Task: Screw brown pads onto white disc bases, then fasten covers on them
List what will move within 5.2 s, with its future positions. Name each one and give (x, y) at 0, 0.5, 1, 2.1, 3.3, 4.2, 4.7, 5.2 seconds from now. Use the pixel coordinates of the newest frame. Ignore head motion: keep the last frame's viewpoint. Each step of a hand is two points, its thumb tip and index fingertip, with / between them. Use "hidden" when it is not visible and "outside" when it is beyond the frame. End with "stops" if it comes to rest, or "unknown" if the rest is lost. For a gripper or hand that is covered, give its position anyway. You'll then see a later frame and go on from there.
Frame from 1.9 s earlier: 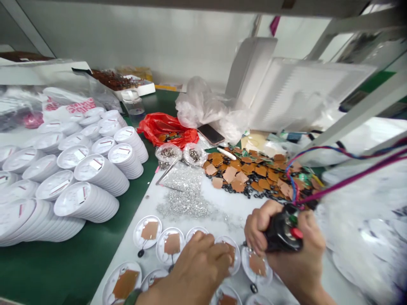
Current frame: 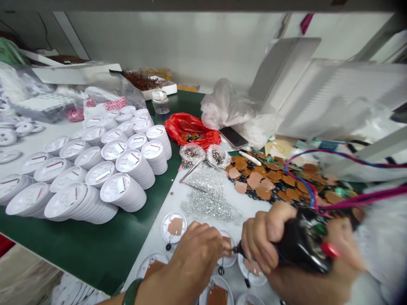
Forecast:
black electric screwdriver: (296, 241) (264, 228) (299, 224) (319, 245) (271, 250) (288, 219) (282, 224) (250, 222)
left hand: (224, 249)/(230, 257) (224, 259)/(226, 257) unknown
right hand: (345, 213)/(281, 241) (286, 207)/(250, 228) (322, 203)/(275, 224) (371, 215)/(308, 246) (302, 231)/(255, 255) (337, 192)/(277, 219) (318, 198)/(268, 225) (261, 202)/(234, 222)

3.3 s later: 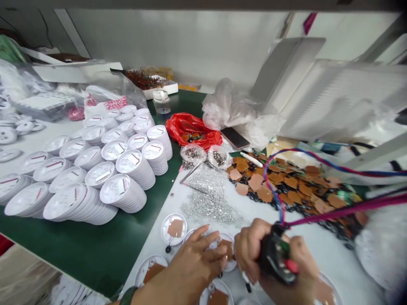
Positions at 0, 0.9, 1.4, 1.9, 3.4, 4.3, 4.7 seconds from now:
black electric screwdriver: (275, 257) (294, 226) (288, 231) (253, 226) (263, 225) (221, 225) (220, 227)
left hand: (223, 266)/(227, 264) (232, 241)/(226, 240) (223, 251)/(229, 249) (224, 264)/(223, 261) (203, 241)/(203, 243) (196, 263)/(202, 254) (196, 261)/(200, 255)
right hand: (308, 238)/(258, 262) (347, 199)/(282, 225) (326, 205)/(272, 231) (265, 206)/(236, 226) (303, 194)/(250, 224) (239, 202)/(209, 226) (233, 209)/(206, 231)

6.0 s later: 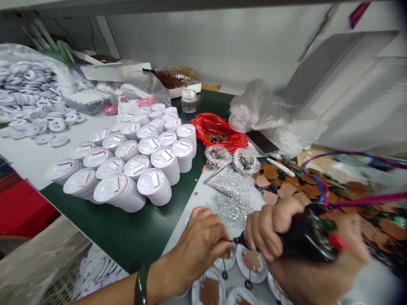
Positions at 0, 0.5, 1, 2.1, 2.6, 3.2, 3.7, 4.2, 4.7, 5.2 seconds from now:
black electric screwdriver: (303, 236) (319, 243) (323, 251) (294, 248) (267, 242) (300, 239) (241, 208) (261, 214) (256, 217) (233, 214)
left hand: (231, 245)/(226, 247) (229, 248)/(232, 254) (227, 249)/(232, 254) (223, 255)/(232, 258) unknown
right hand: (364, 211)/(289, 235) (388, 216)/(308, 243) (401, 224)/(309, 249) (328, 229)/(271, 249) (290, 226)/(251, 245) (353, 214)/(280, 235) (261, 190)/(230, 207) (302, 188)/(247, 216) (298, 186)/(241, 217) (255, 189)/(219, 216)

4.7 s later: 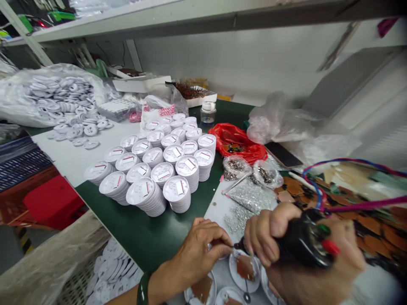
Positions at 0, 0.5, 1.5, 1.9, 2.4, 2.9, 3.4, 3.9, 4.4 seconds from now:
black electric screwdriver: (301, 239) (273, 233) (286, 220) (288, 215) (269, 216) (271, 214) (284, 215) (291, 212) (256, 232)
left hand: (231, 251)/(231, 252) (219, 248)/(231, 242) (218, 259)/(231, 250) (230, 240)/(237, 236) (211, 224)/(227, 220) (226, 227)/(232, 231) (235, 229)/(235, 232) (230, 244)/(229, 247) (215, 239)/(225, 241)
right hand: (352, 212)/(284, 237) (298, 209)/(256, 233) (310, 200)/(265, 221) (322, 195)/(276, 213) (288, 197)/(256, 214) (291, 195)/(257, 212) (321, 194)/(272, 212) (323, 180)/(281, 213) (276, 207)/(243, 233)

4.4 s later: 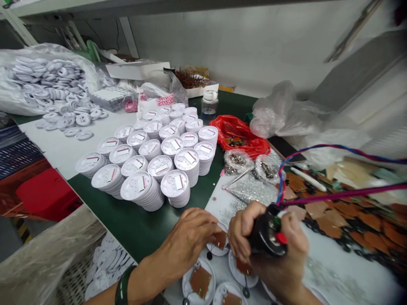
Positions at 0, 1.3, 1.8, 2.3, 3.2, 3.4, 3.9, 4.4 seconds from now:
black electric screwdriver: (266, 235) (288, 235) (260, 233) (268, 237) (293, 219) (303, 219) (296, 219) (294, 219)
left hand: (215, 236)/(226, 238) (222, 249)/(232, 248) (226, 261)/(231, 246) (224, 254)/(231, 238) (235, 233)/(236, 234) (232, 228)/(231, 231) (228, 230)/(229, 233) (222, 235)/(222, 241)
right hand: (290, 208)/(250, 234) (323, 208)/(269, 235) (276, 210)/(241, 233) (299, 217)/(254, 242) (337, 199)/(281, 220) (354, 199)/(288, 218) (350, 193)/(281, 218) (346, 188)/(281, 218)

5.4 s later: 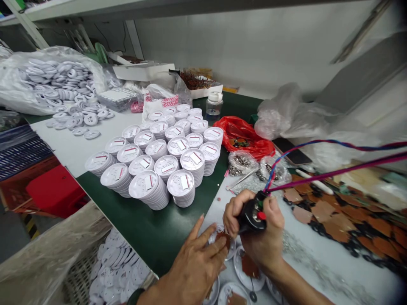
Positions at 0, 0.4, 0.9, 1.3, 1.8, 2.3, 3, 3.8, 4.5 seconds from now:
black electric screwdriver: (252, 215) (261, 217) (281, 225) (327, 257) outside (266, 297) outside (396, 297) outside
left hand: (229, 260)/(233, 249) (224, 255)/(231, 248) (226, 254)/(236, 250) (241, 257)/(237, 255) (224, 278)/(220, 293) outside/(214, 300) (204, 301)/(211, 297) (256, 265)/(258, 252) (225, 282)/(232, 291)
right hand: (267, 195)/(237, 216) (287, 192)/(248, 216) (310, 204)/(268, 222) (391, 223)/(314, 251) (389, 273)/outside (289, 272)/(240, 300) (390, 287)/(289, 294) outside/(367, 282) outside

